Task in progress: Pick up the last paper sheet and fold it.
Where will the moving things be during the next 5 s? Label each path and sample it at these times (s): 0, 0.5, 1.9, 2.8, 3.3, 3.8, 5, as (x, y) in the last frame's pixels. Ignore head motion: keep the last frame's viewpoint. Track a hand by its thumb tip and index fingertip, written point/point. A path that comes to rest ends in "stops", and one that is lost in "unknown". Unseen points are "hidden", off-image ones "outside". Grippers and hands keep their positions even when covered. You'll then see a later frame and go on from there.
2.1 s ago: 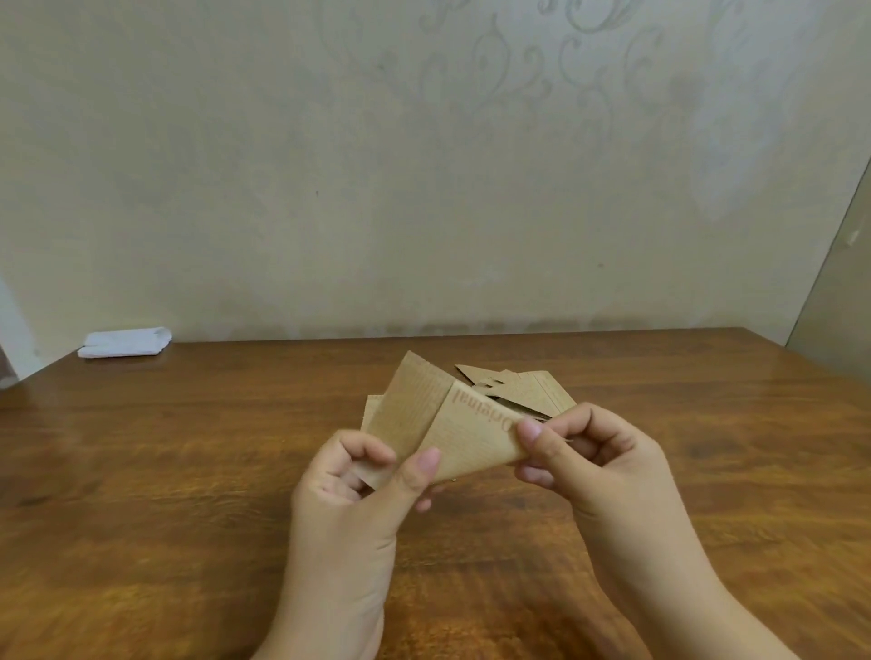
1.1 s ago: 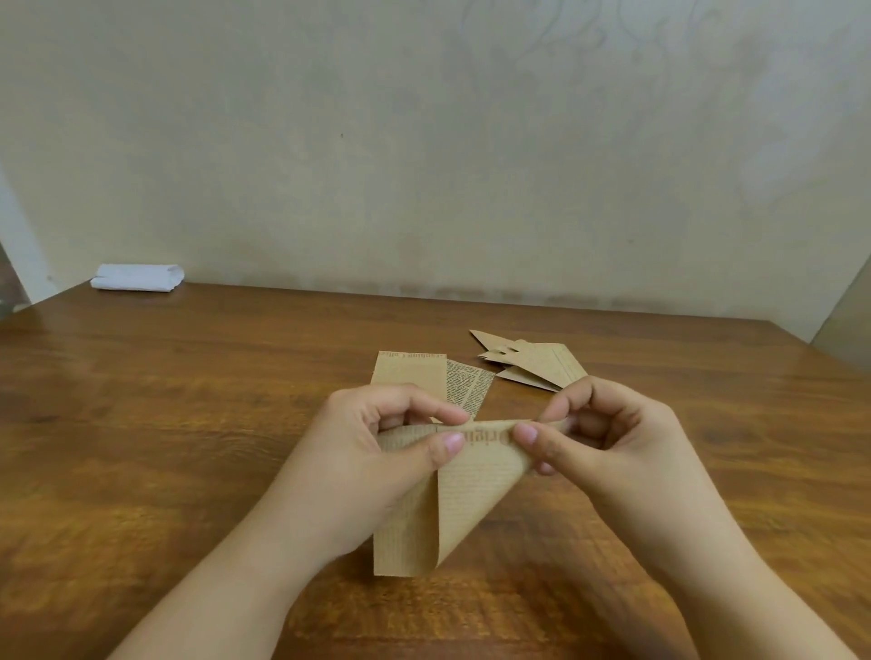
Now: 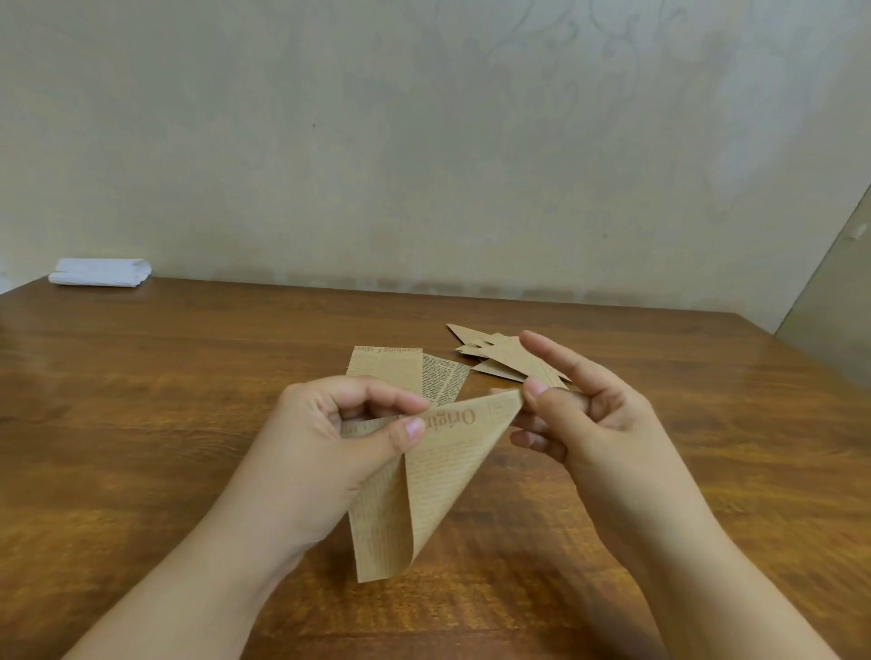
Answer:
brown printed paper sheet: (422, 474) (425, 480) (412, 491) (396, 612) (402, 617) (409, 600) (424, 607)
left hand: (431, 437)/(438, 407) (440, 448)/(440, 401) (425, 445)/(435, 427) (440, 574)/(452, 543) (439, 521)/(454, 517) (426, 612)/(468, 597) (428, 613)/(456, 594)
right hand: (517, 381)/(515, 337) (489, 420)/(470, 436) (489, 420)/(502, 448) (458, 576)/(481, 581) (491, 589)/(421, 577) outside/(409, 624) (519, 621)/outside

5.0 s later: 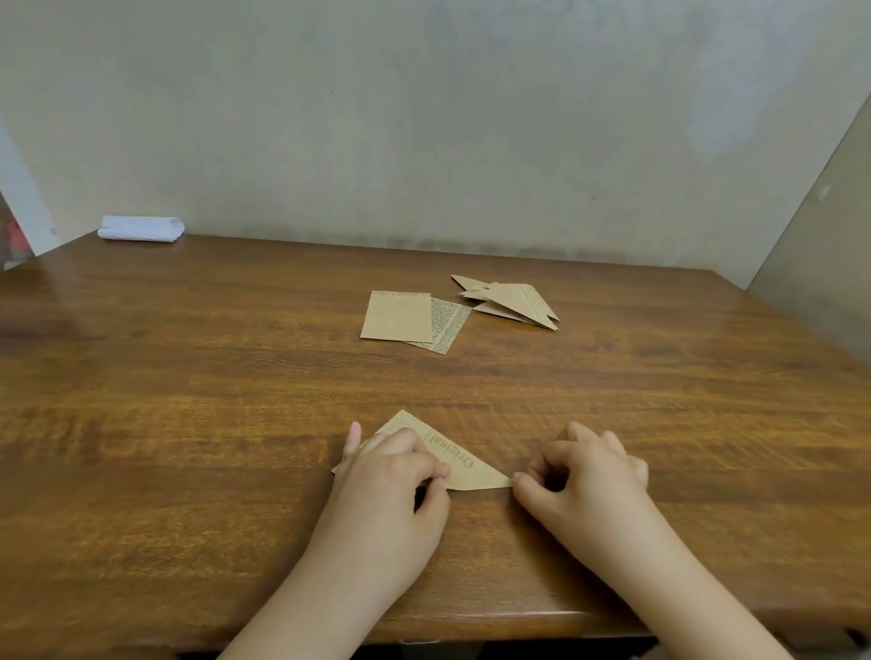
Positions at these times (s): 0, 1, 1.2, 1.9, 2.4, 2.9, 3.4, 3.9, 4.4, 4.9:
brown printed paper sheet: (438, 455) (420, 459) (412, 460) (394, 458) (416, 460) (413, 464) (420, 464) (421, 430) (450, 399) (453, 444)
left hand: (442, 453)/(461, 448) (411, 468)/(399, 483) (391, 476)/(378, 498) (373, 472)/(363, 487) (373, 474)/(364, 485) (377, 467)/(364, 454) (380, 458)/(369, 417) (420, 423)/(401, 323) (443, 361)/(440, 359) (441, 413)/(439, 407)
right hand: (507, 464)/(528, 493) (451, 464)/(472, 478) (454, 464)/(472, 478) (390, 469)/(414, 487) (511, 468)/(518, 472) (463, 458)/(483, 435) (434, 464)/(453, 461) (469, 418)/(465, 339) (459, 329)/(459, 326) (468, 333)/(462, 356)

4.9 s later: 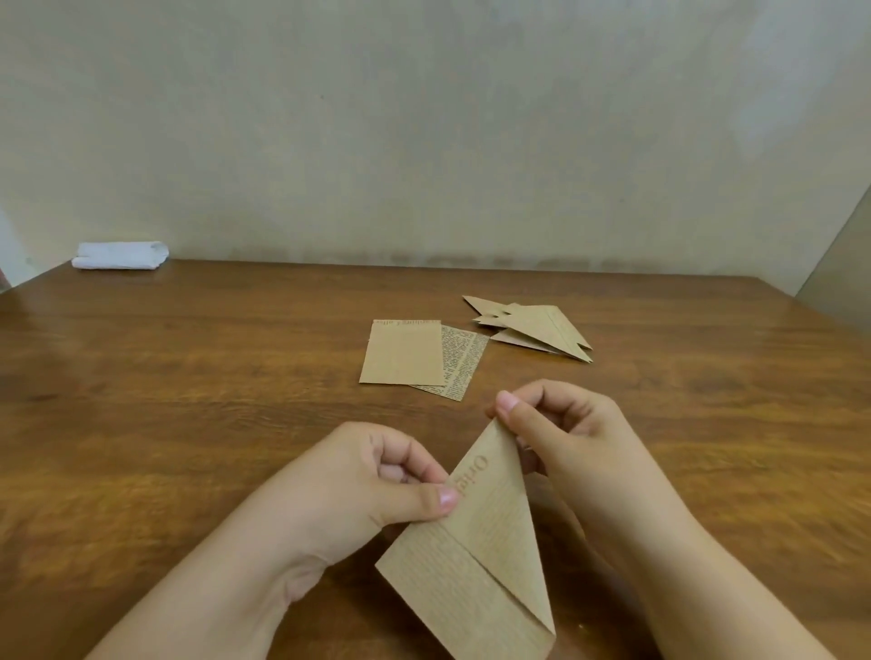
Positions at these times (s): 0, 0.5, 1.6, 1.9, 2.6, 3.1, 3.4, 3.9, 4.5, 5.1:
brown printed paper sheet: (479, 551) (463, 475) (468, 413) (454, 413) (445, 379) (450, 404) (475, 435) (469, 460) (469, 530) (462, 528)
left hand: (461, 503)/(458, 499) (425, 452)/(397, 443) (391, 398)/(432, 380) (433, 470)/(435, 379) (428, 419)/(413, 363) (426, 429)/(422, 409) (451, 454)/(449, 440) (445, 474)/(431, 454) (465, 530)/(461, 503) (460, 540)/(466, 494)
right hand: (491, 393)/(486, 424) (503, 448)/(493, 432) (517, 455)/(510, 409) (498, 456)/(502, 407) (492, 449)/(492, 415) (490, 452)/(491, 404) (479, 449)/(478, 470) (474, 466)/(491, 485) (476, 506)/(519, 495) (457, 536)/(484, 521)

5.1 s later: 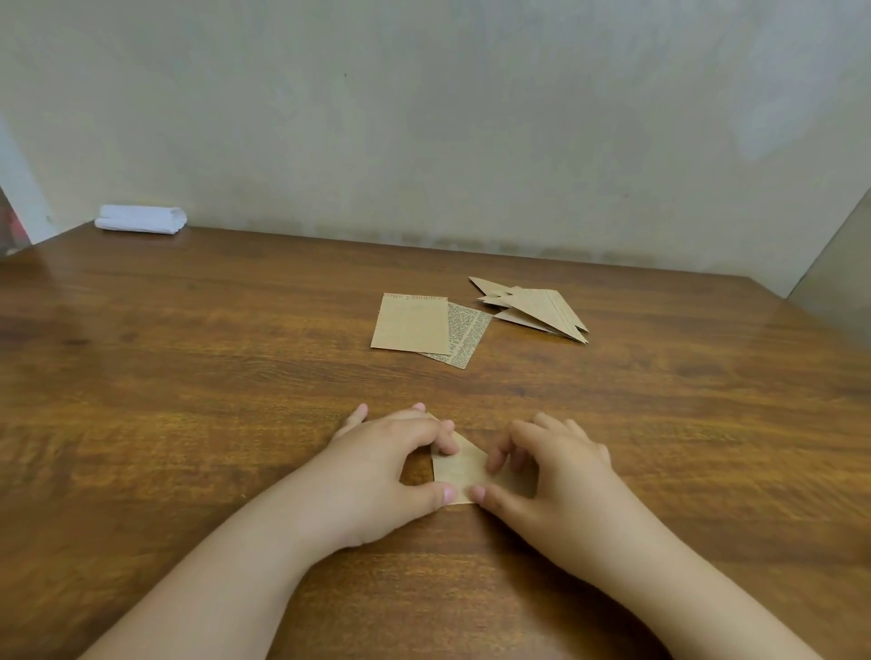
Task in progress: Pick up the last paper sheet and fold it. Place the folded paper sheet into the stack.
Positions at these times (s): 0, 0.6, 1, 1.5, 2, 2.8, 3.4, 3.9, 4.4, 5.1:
brown printed paper sheet: (463, 472) (469, 474) (477, 469) (464, 468) (489, 461) (481, 464) (488, 466) (491, 462) (440, 343) (423, 361)
left hand: (461, 482)/(467, 445) (453, 485)/(463, 447) (453, 488)/(464, 451) (470, 484)/(473, 449) (449, 478)/(469, 461) (462, 488)/(458, 470) (455, 483)/(462, 466) (461, 473)/(464, 387) (442, 354)/(455, 360) (424, 386)/(436, 364)
right hand: (458, 476)/(483, 466) (482, 479)/(494, 502) (545, 488)/(559, 513) (460, 489)/(486, 500) (487, 491)/(510, 504) (491, 480)/(513, 487) (555, 475)/(569, 481) (512, 487)/(521, 461) (469, 398)/(471, 387) (463, 415)/(462, 419)

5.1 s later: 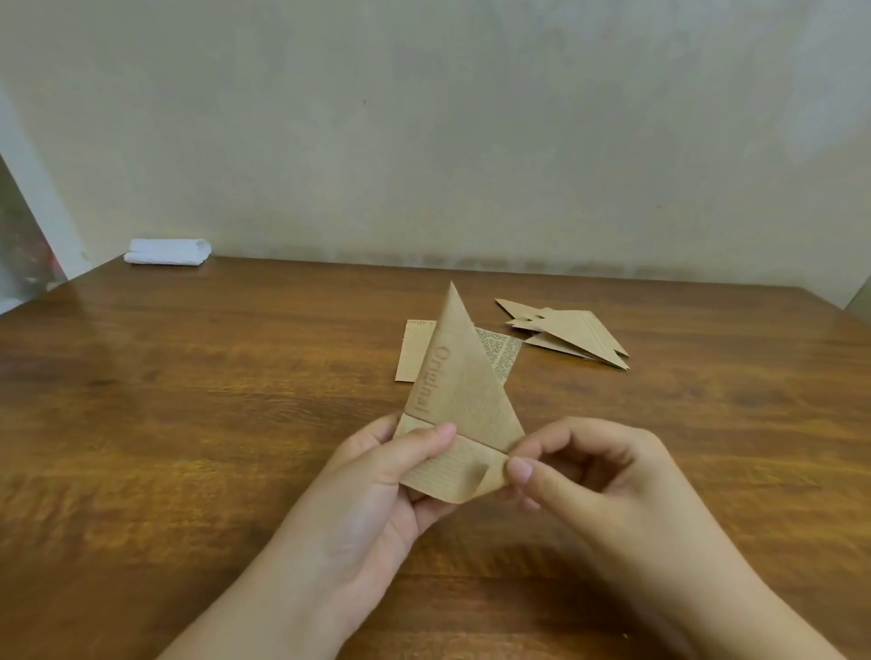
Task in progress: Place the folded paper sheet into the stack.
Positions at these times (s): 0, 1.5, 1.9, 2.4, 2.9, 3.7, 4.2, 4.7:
brown printed paper sheet: (456, 408) (451, 449) (453, 450) (451, 451) (467, 476) (483, 499) (483, 514) (477, 528)
left hand: (458, 438)/(468, 406) (502, 490)/(483, 432) (511, 491)/(484, 434) (487, 480)/(473, 434) (506, 535)/(478, 449) (507, 529)/(489, 524) (507, 549)/(477, 538) (456, 553)/(446, 565)
right hand: (505, 476)/(504, 478) (513, 501)/(519, 423) (508, 497)/(519, 423) (522, 475)/(513, 413) (496, 518)/(504, 432) (497, 570)/(514, 580) stops

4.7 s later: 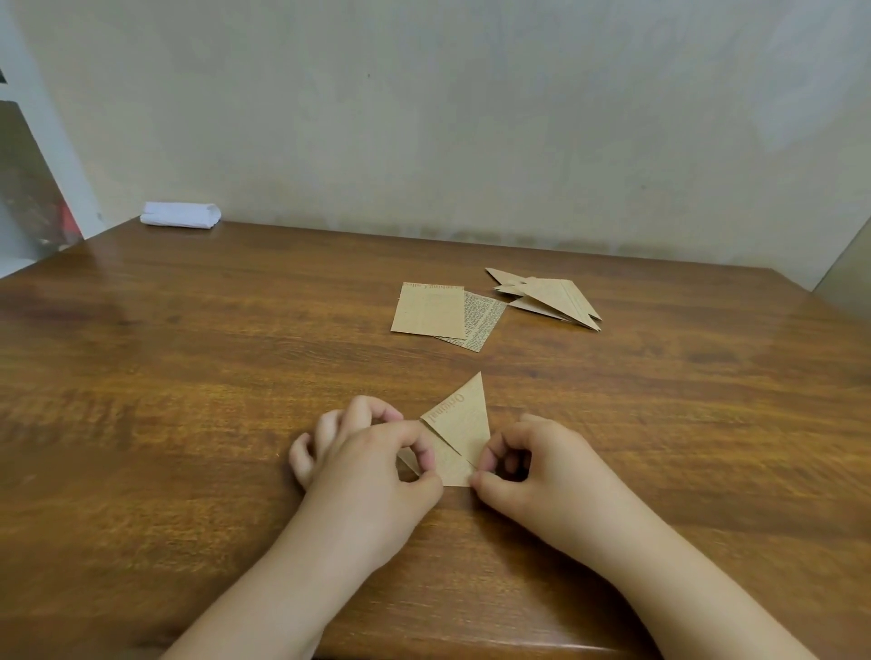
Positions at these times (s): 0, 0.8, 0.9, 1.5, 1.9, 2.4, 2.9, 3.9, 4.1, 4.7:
left hand: (435, 458)/(427, 466) (440, 463)/(440, 466) (441, 462)/(442, 464) (413, 450)/(428, 453) (401, 447)/(429, 409) (468, 423)/(461, 396) (462, 435)/(455, 433) (437, 419)/(436, 364) (438, 417)/(436, 361) (454, 412)/(461, 422)
right hand: (467, 472)/(476, 479) (488, 475)/(493, 492) (490, 474)/(492, 490) (493, 463)/(470, 463) (476, 467)/(480, 473) (494, 445)/(509, 455) (465, 432)/(481, 448) (488, 427)/(495, 427) (480, 417)/(497, 401) (521, 458)/(471, 447)

